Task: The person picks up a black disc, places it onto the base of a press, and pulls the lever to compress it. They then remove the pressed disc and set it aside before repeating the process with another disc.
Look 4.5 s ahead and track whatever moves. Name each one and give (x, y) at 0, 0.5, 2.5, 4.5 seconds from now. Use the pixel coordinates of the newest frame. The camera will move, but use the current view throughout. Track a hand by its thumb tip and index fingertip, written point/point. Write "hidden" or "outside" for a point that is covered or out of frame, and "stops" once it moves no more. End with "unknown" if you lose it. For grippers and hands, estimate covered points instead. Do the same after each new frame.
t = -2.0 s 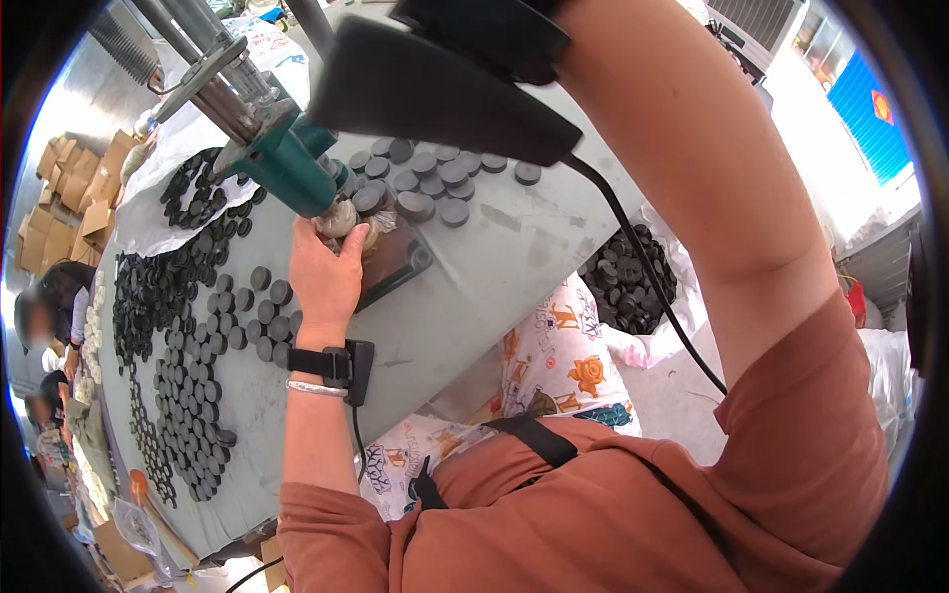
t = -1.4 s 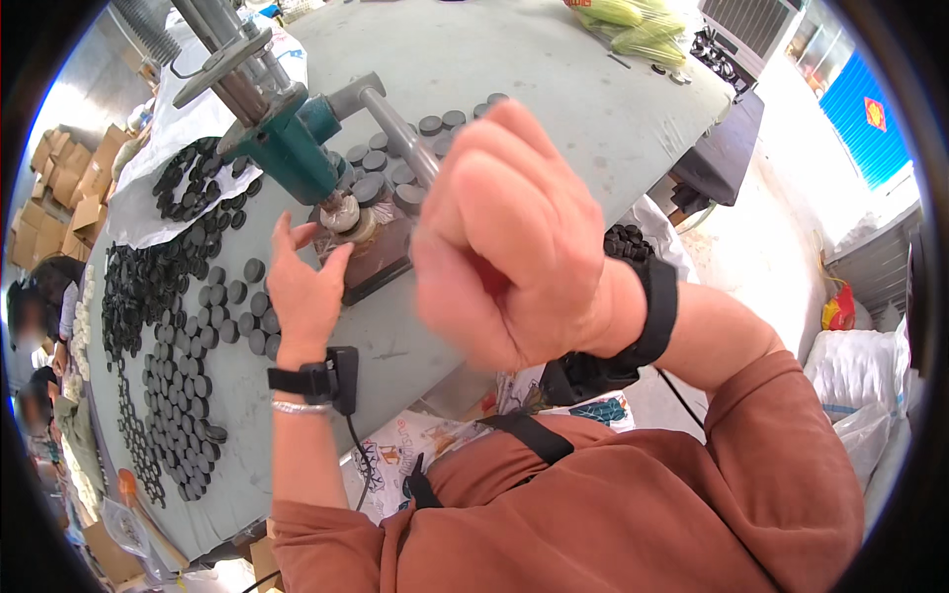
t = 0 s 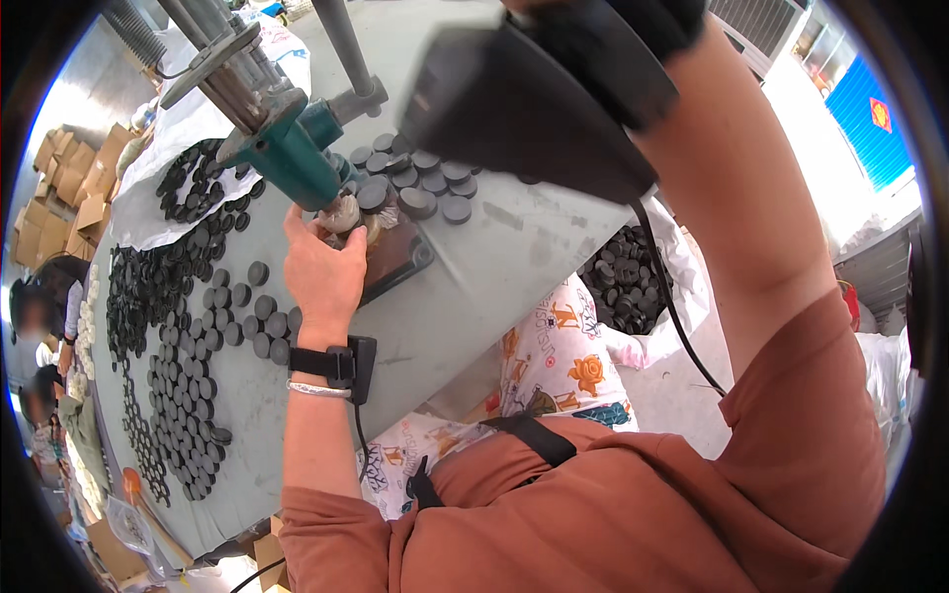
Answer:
metal press lever with red grip: (368, 78) (422, 180) hidden (344, 43)
left hand: (359, 228)/(306, 203) (333, 273)/(291, 247) (355, 233)/(309, 205) (369, 225)/(339, 202)

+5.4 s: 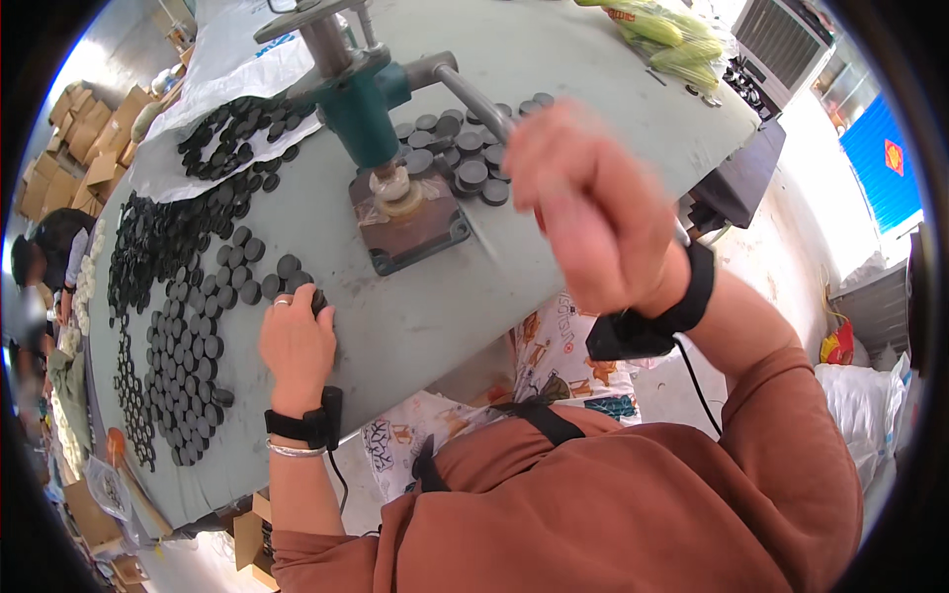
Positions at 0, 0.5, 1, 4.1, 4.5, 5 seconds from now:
metal press lever with red grip: (494, 119) (477, 59) (460, 6) hidden (486, 138) (485, 16)
black disc: (314, 301) (382, 206) (382, 201) hidden hidden hidden
black disc: hidden hidden hidden (325, 265) (325, 265) (374, 207)
left hand: (328, 310)/(309, 289) (398, 215)/(360, 176) (405, 200)/(376, 164) (406, 198)/(360, 164) (328, 271)/(296, 242) (364, 230)/(340, 206)

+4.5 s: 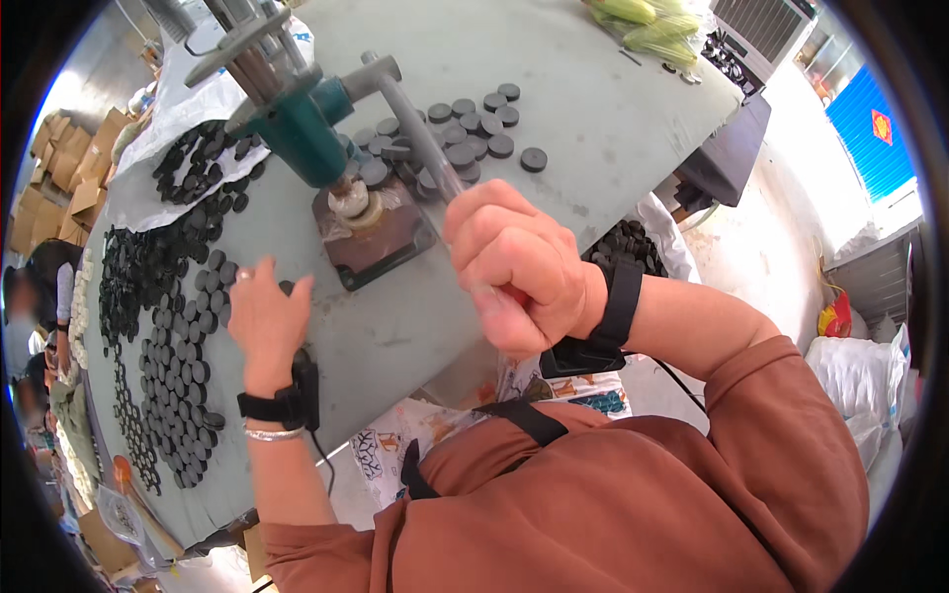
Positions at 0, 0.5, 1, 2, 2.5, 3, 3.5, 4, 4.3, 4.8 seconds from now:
metal press lever with red grip: (427, 148) (383, 22) (362, 9) (383, 54) (403, 97) (418, 128) (428, 150) (373, 18) (354, 2) (468, 80)
black disc: (286, 289) (326, 230) (349, 204) (343, 213) hidden hidden hidden hidden hidden hidden
black disc: hidden hidden hidden (293, 360) (336, 224) (353, 203) (360, 203) (360, 203) hidden hidden
black disc: (276, 342) (276, 342) (276, 342) (276, 342) (276, 342) (276, 342) (277, 341) (293, 325) (347, 209) (340, 202)
left hand: (301, 288)/(268, 262) (331, 245)/(307, 222) (360, 212)/(315, 178) (305, 371)/(281, 347) (332, 252)/(287, 219) (357, 213)/(302, 183) (298, 347)/(269, 328) (304, 330)/(274, 311) (359, 218)/(306, 188) (365, 211)/(303, 183)
right hand: (479, 281)/(490, 278) outside outside (418, 68)/(416, 63) unknown

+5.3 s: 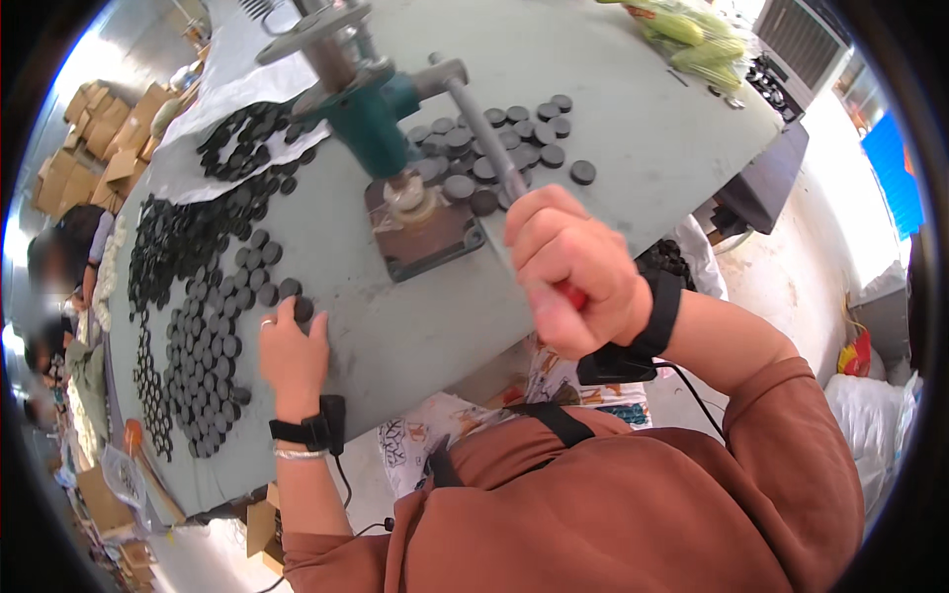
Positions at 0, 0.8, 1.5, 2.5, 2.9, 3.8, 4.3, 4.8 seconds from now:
metal press lever with red grip: (497, 156) (496, 152) (496, 149) (432, 6) (446, 16) (493, 150) (494, 153) (440, 52)
black disc: (301, 308) (395, 211) (411, 201) (411, 201) hidden hidden hidden hidden
black disc: (289, 289) (289, 289) (289, 289) (394, 214) (398, 205) (416, 199) stops
left hand: (314, 316)/(290, 300) (413, 210)/(369, 175) (400, 225)/(354, 193) (401, 223)/(360, 194) (422, 204)/(372, 174) (357, 153)/(377, 154) (277, 230)/(280, 217) (273, 299)/(261, 281)
right hand: (534, 285)/(548, 283) outside (529, 283)/(549, 280) outside outside (502, 299)/(536, 294) (514, 293)/(539, 296) outside

